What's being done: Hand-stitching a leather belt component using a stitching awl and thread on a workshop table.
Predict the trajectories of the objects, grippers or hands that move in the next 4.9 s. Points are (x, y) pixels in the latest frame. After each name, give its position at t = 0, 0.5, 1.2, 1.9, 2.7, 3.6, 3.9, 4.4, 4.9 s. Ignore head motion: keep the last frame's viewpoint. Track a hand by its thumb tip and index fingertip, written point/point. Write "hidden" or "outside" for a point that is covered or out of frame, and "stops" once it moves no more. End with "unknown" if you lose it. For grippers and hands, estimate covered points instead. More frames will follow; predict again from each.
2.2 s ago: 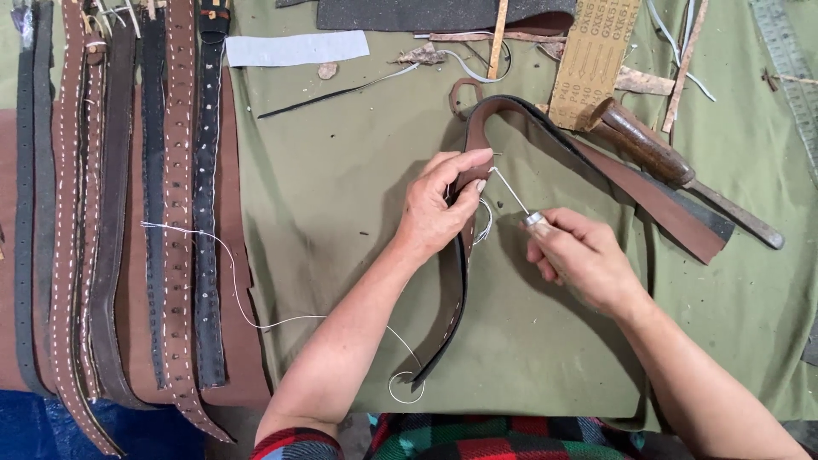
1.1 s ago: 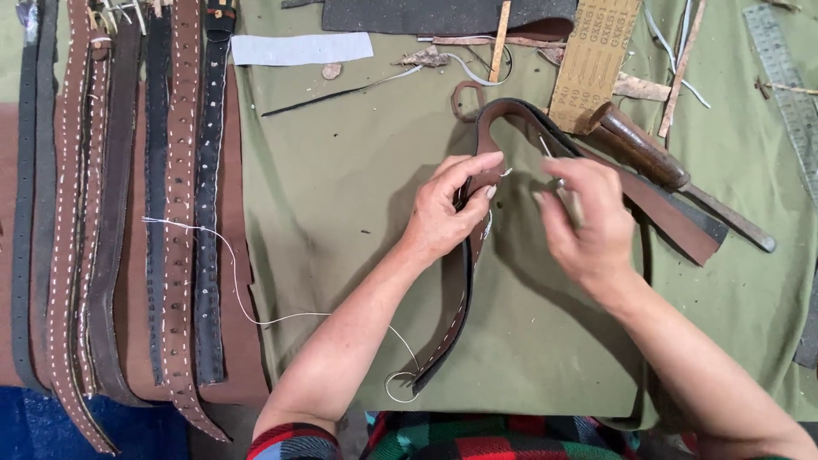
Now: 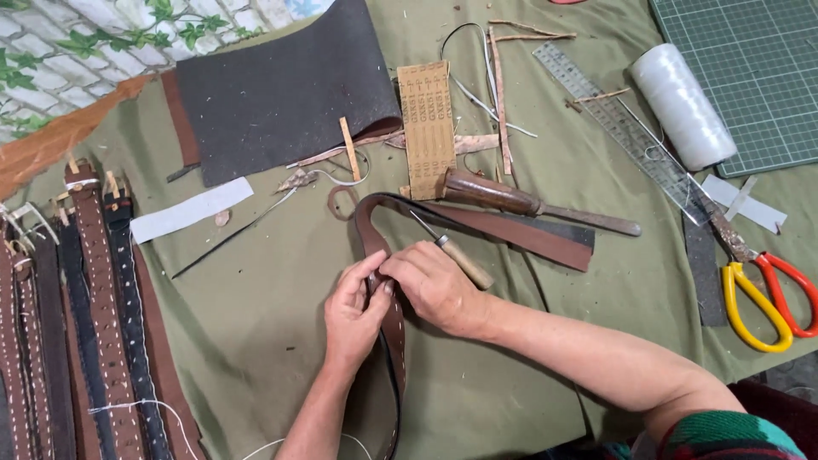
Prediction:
brown leather belt strap, partly stitched: (372, 238) (368, 229) (359, 226) (360, 227) (364, 230) (369, 236) (379, 223) (388, 227) (405, 226)
left hand: (388, 288)/(379, 256) (380, 278)/(378, 250) (386, 272)/(370, 240) (384, 273)/(370, 242) (384, 269)/(372, 239) (383, 271)/(353, 230) (406, 280)/(378, 235) (378, 276)/(381, 244) (368, 264)/(347, 237)
right hand: (391, 273)/(380, 271) (394, 264)/(379, 251) (398, 256)/(391, 238) (397, 248)/(391, 236) (407, 233)/(410, 232) (405, 246)/(407, 241) (405, 244)/(403, 241) (404, 254)/(398, 223) (414, 237)/(393, 220)

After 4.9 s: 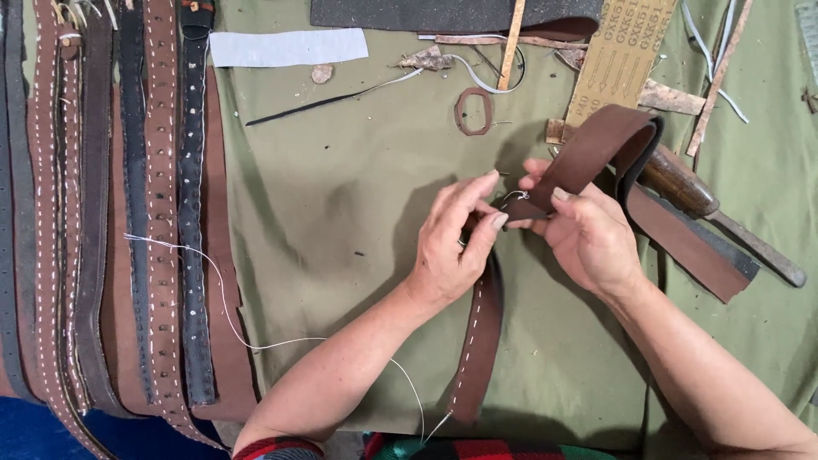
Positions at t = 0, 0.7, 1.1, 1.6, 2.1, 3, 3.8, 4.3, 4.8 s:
brown leather belt strap, partly stitched: (557, 183) (551, 189) (545, 189) (550, 186) (541, 178) (525, 184) (492, 176) (489, 174) (484, 173)
stitching awl with pale wooden handle: (602, 217) (602, 217) (602, 217) (602, 217) (602, 217) (602, 217) (609, 173) (563, 217) (526, 248)
white stitching thread: (514, 197) (495, 212) (485, 220) (466, 201) (463, 164) (465, 161) (498, 239) stops
left hand: (496, 212)/(491, 171) (504, 218)/(510, 207) (467, 194)/(476, 194) (456, 187)/(453, 172) (498, 216)/(509, 206) (521, 254)/(501, 205) (479, 210)/(481, 223) (475, 205)/(480, 220) (473, 202)/(481, 188)
right hand: (555, 199)/(530, 166) (532, 212)/(511, 171) (512, 221)/(493, 188) (526, 211)/(511, 185) (526, 191)/(502, 191) (544, 215)/(516, 205) (593, 214)/(613, 175) (566, 234)/(548, 198) (525, 256)/(512, 230)

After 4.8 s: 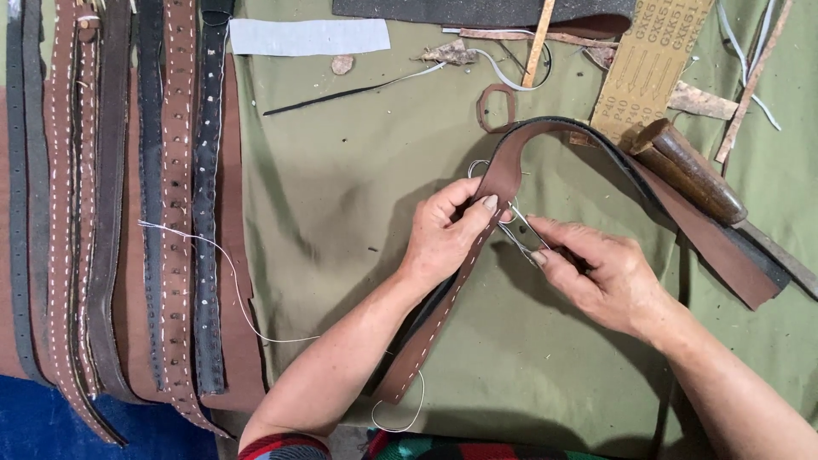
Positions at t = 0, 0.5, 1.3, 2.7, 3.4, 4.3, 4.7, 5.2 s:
brown leather belt strap, partly stitched: (505, 170) (511, 169) (580, 260) (631, 248) (641, 253) (636, 255) (550, 206) (551, 205)
stitching awl with pale wooden handle: (547, 248) (546, 244) (579, 294) hidden hidden hidden (546, 255) (555, 254)
white stitching thread: (511, 235) (511, 234) (497, 192) (505, 211) (511, 224) (510, 249) (509, 258) (503, 196)
left hand: (492, 199)/(501, 185) (503, 205)/(507, 189) (518, 260)/(538, 247) (581, 244)/(583, 261) (574, 249)/(574, 267) (566, 252)/(567, 271) (507, 195)/(516, 210) (482, 186)/(489, 187)
right hand: (543, 256)/(531, 229) (541, 249)/(529, 222) (560, 304)/(551, 263) (594, 219)/(546, 212) (600, 224)/(541, 204) (595, 230)/(543, 223) (535, 256)/(533, 229) (562, 248)/(535, 242)

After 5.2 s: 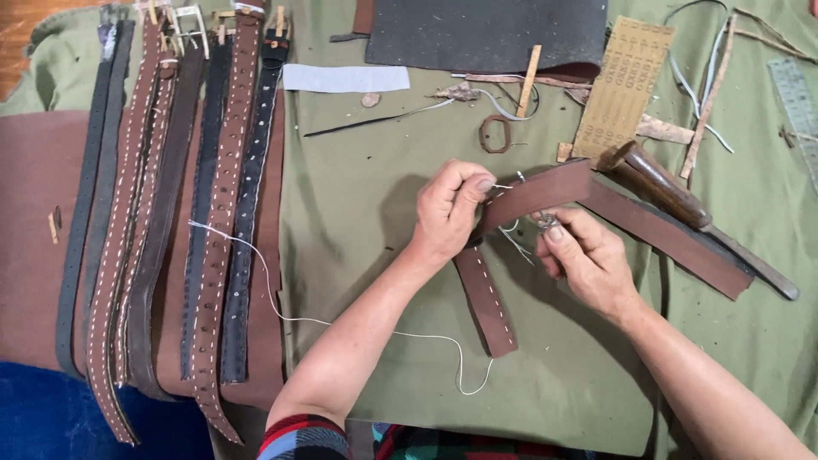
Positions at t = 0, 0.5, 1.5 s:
brown leather belt strap, partly stitched: (543, 192) (539, 195) (521, 220)
stitching awl with pale wooden handle: (547, 222) (546, 224) (528, 246)
white stitching thread: (504, 188) (502, 193) (483, 210)
left hand: (486, 176)/(492, 178) (492, 203)/(493, 200) (490, 193)/(497, 192)
right hand: (554, 228)/(532, 228) (545, 233)/(538, 224) (528, 253)/(522, 244)

